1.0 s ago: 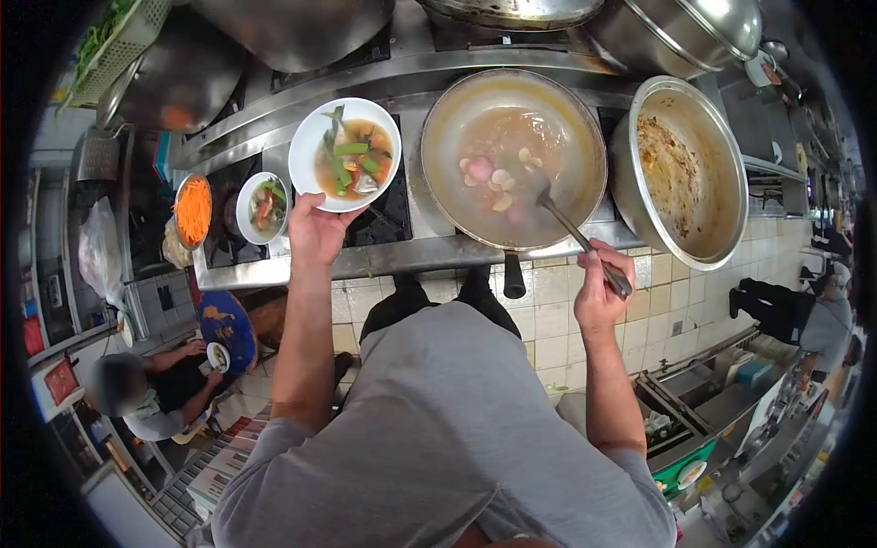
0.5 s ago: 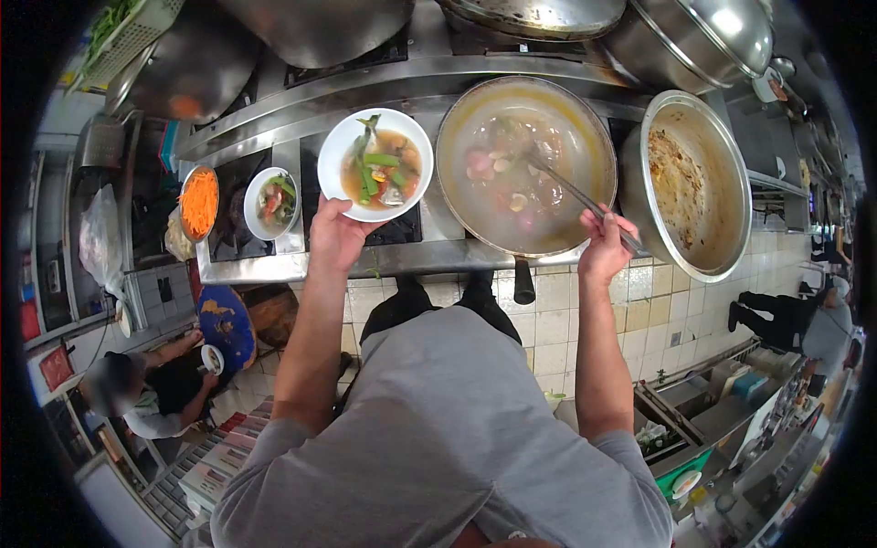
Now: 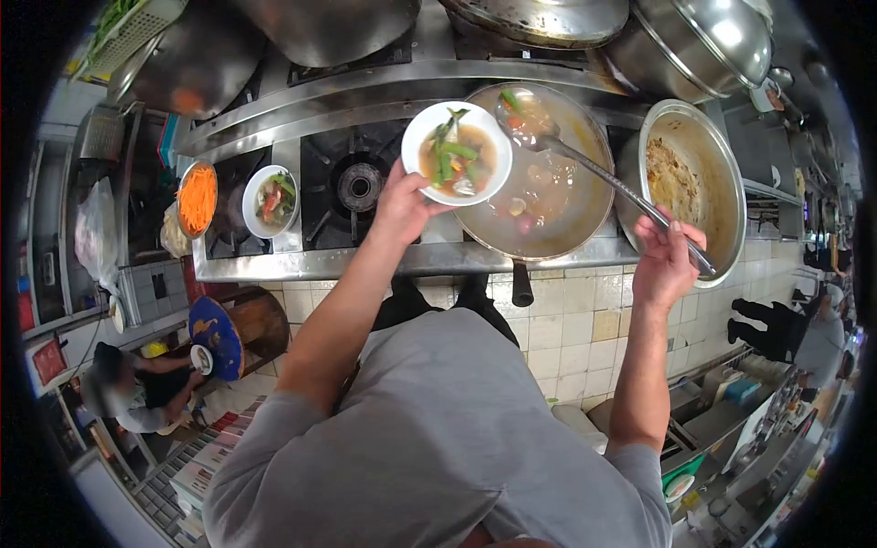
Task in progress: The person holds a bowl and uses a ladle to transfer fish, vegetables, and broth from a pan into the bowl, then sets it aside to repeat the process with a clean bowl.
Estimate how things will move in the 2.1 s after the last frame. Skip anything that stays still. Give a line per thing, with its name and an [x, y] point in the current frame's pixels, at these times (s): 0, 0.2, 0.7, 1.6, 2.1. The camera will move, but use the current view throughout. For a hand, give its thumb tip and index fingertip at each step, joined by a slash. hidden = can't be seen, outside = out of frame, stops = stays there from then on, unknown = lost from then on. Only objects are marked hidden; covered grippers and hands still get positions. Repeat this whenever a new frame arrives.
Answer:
white bowl of fish soup: [456, 153] [483, 151] [420, 143] [420, 173] [498, 169]
long metal ladle: [610, 179] [598, 190] [589, 235] [610, 238] [613, 212]
left hand: [429, 177]/[426, 147] [455, 172]/[452, 141] [391, 175]/[390, 142] [389, 203]/[392, 170] [470, 190]/[469, 155]
right hand: [676, 224]/[678, 221] [666, 238]/[671, 234] [606, 267]/[610, 266] [661, 272]/[662, 268] [684, 255]/[688, 250]

